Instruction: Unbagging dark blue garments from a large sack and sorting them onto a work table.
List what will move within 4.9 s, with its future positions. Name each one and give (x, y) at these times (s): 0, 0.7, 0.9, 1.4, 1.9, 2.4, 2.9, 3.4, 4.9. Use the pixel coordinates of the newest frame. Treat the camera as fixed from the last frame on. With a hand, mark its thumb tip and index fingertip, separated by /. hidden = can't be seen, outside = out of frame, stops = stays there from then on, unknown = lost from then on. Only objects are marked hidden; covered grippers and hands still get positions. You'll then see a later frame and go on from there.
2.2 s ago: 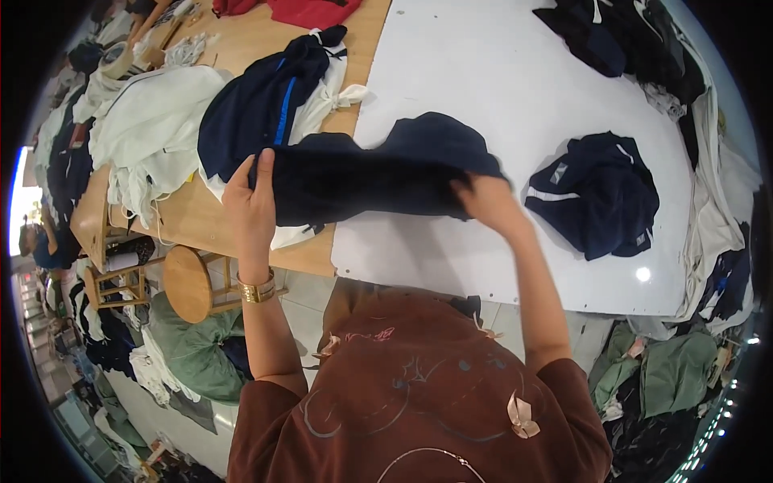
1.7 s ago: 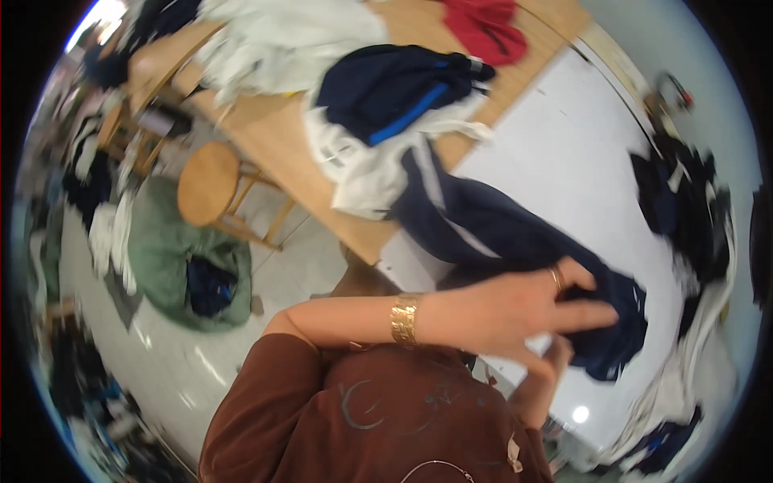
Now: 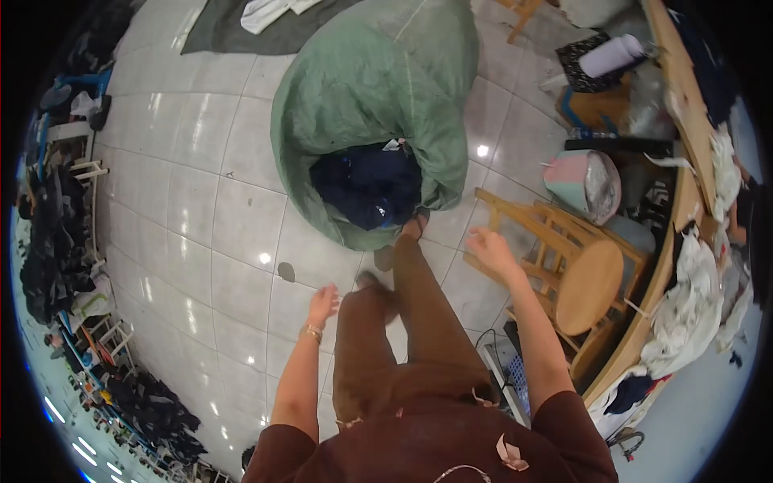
large green woven sack: (374, 109) (374, 109) (374, 109) (381, 125) (395, 168) (449, 429) (393, 230) (404, 251) (412, 266)
navy garment with teal stripe: (372, 193) (358, 203) (371, 185) hidden hidden hidden hidden hidden hidden
left hand: (336, 285)/(338, 290) (339, 198)/(330, 205) (329, 148)/(334, 161) (304, 174)/(310, 173) (292, 214)/(279, 232) (161, 382)/(186, 360) (346, 239)/(341, 203) (352, 299)/(349, 292) (361, 360)/(357, 342)
right hand: (467, 246)/(474, 234) (356, 228)/(360, 225) (394, 184)/(402, 175) (475, 173)/(467, 165) (466, 281)/(472, 266) (605, 432)/(613, 412) (407, 229)/(414, 198) (455, 289)/(469, 273) outside

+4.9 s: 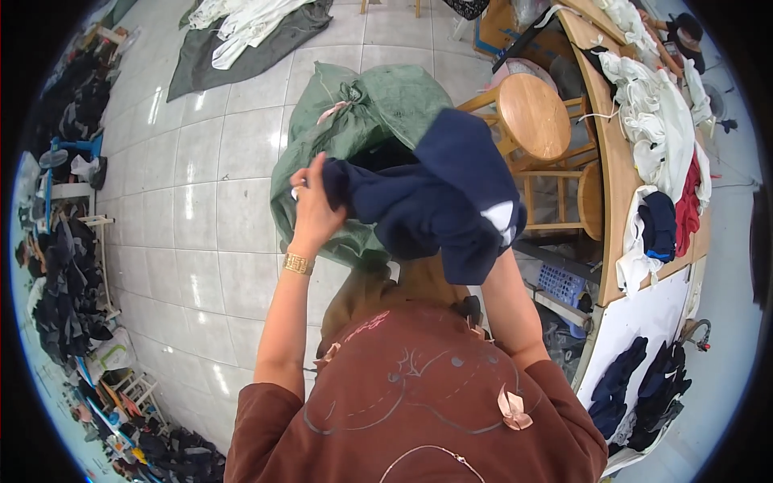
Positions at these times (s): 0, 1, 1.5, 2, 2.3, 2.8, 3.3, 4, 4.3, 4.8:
navy garment with white stripe: (459, 187) (438, 169) (436, 197) (537, 259) (563, 305) (592, 340) (630, 398) (615, 389) stops
plain navy garment: (356, 193) (354, 227) (349, 235) (383, 214) (437, 219) (536, 251) (556, 218) (559, 222) (540, 260) (579, 261)
left hand: (338, 199)/(324, 162) (352, 189)/(372, 185) (336, 180)/(361, 189) (408, 215)/(390, 203) (531, 288)/(498, 259) (588, 284)/(583, 263) (615, 185)/(621, 204) (599, 276)/(599, 213) (576, 280)/(578, 244) (626, 226)/(626, 223)
right hand: (450, 133)/(420, 119) (503, 150)/(476, 149) (485, 199)/(466, 191) (612, 290)/(593, 252) (642, 339)/(640, 312) (659, 412)/(660, 398) (691, 407)/(692, 414) (636, 227)/(628, 214) (628, 288)/(630, 251) (639, 329)/(644, 321)

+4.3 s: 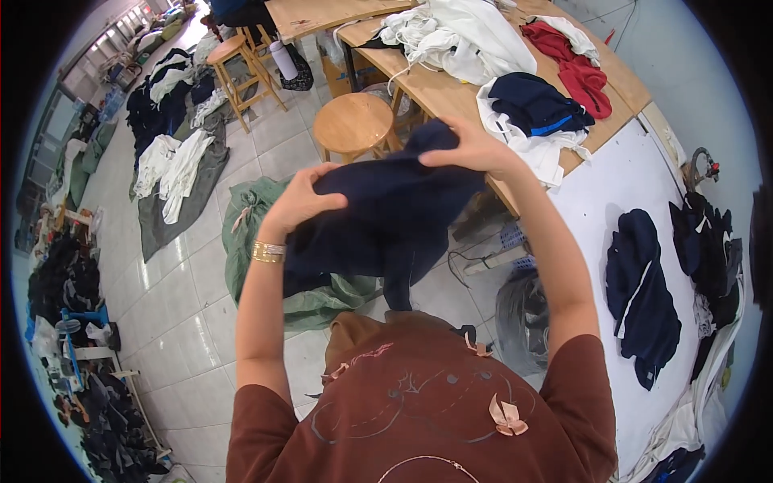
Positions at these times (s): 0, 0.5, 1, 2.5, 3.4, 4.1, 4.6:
plain navy garment: (380, 217) (417, 190) (474, 193) (637, 250) (633, 230) stops
navy garment with teal stripe: hidden hidden hidden hidden (348, 248) (301, 231) (339, 213)
left hand: (348, 199)/(349, 175) (337, 124)/(321, 124) (378, 218)/(392, 201) (320, 296)/(311, 289) (324, 294)/(309, 263) (272, 193)/(284, 182) (287, 174)/(280, 155)
right hand: (425, 160)/(428, 136) (543, 190)/(539, 177) (577, 170)/(583, 156) (638, 219)/(658, 212) (341, 233)/(340, 228) (295, 216)/(307, 197) (360, 155)/(348, 164)

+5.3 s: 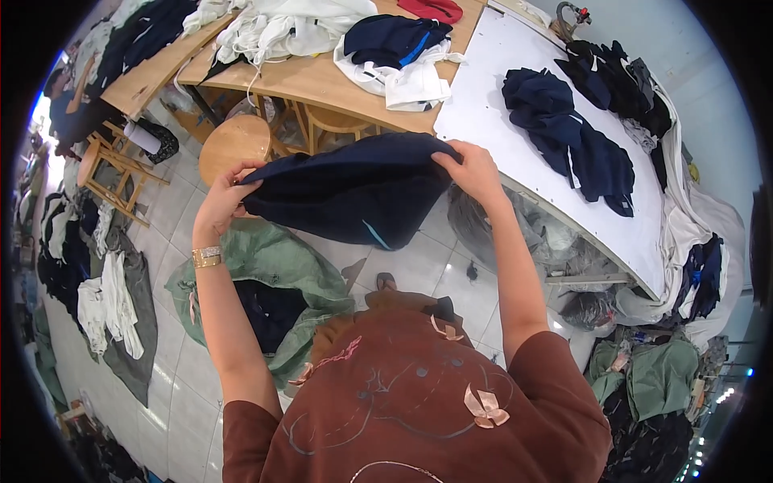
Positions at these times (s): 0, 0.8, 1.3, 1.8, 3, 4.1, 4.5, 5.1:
navy garment with teal stripe: (350, 191) (429, 155) (474, 130) (518, 110) (518, 110) (518, 110) hidden hidden
navy garment with white trim: hidden hidden hidden (255, 318) (295, 345) (331, 242) (564, 103) (553, 123)
left hand: (260, 182)/(266, 166) (373, 90)/(375, 84) (408, 165)/(375, 117) (312, 336)/(306, 340) (236, 322)/(247, 306) (232, 272)/(226, 264) (277, 326)/(267, 326) (301, 316)/(296, 317)
right hand: (438, 160)/(442, 157) (504, 117)/(474, 119) (524, 97)/(523, 93) (560, 90)/(562, 83) (326, 362)/(325, 362) (398, 187)/(387, 179) (579, 56)/(602, 46) (341, 302)/(343, 294)

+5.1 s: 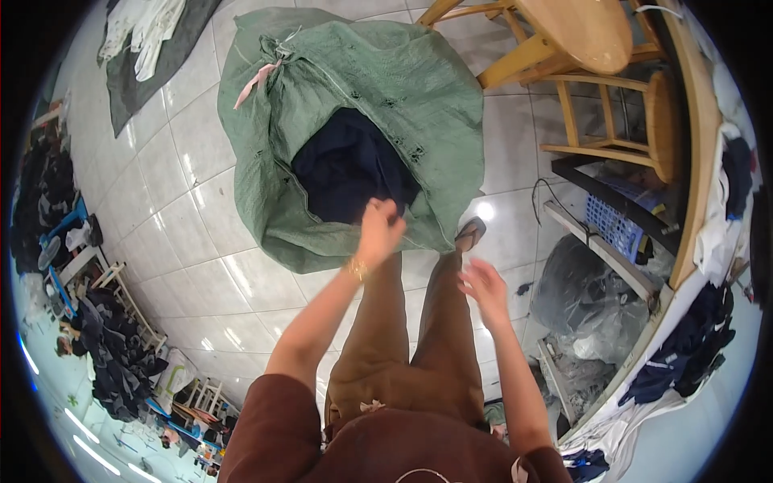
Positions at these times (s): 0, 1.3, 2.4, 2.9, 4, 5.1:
dark navy garment: (356, 175) (577, 373) (707, 368) hidden hidden hidden
dark navy garment: hidden hidden hidden (319, 158) (486, 283) (606, 397)
navy garment with white stripe: hidden hidden hidden hidden (319, 297) (514, 312)
left hand: (396, 221)/(389, 217) (531, 306)/(536, 278) (431, 244)/(418, 234) (329, 165)/(301, 152) (281, 312)/(266, 315) (524, 359)/(518, 321)
right hand: (468, 276)/(471, 260) (608, 421)/(622, 412) (718, 398)/(724, 389) (506, 320)/(516, 300) (523, 311)/(532, 286) (627, 457)/(645, 434)

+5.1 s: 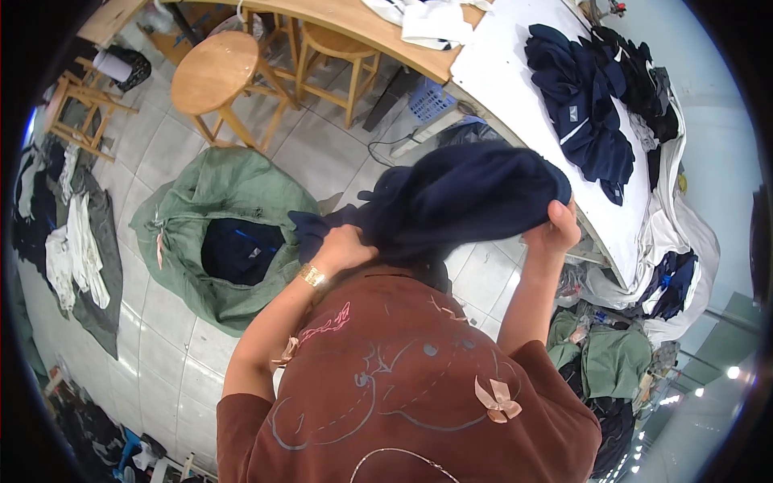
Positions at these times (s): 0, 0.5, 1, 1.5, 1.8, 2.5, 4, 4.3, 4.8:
dark navy garment: (465, 199) (488, 144) (535, 103) (584, 62) (584, 62) (584, 62) hidden hidden hidden
navy garment with white stripe: (326, 229) (302, 176) (272, 177) (317, 192) (375, 111) (423, 94) (536, 60) hidden hidden
left hand: (371, 248)/(353, 233) (299, 165)/(277, 176) (216, 173)/(208, 170) (249, 255)/(243, 238) (363, 171)/(341, 158) (256, 118)/(243, 105) (297, 248)/(287, 253) (249, 256)/(237, 278) (286, 265)/(278, 263)
right hand: (556, 205)/(541, 169) (594, 110)/(587, 83) unknown

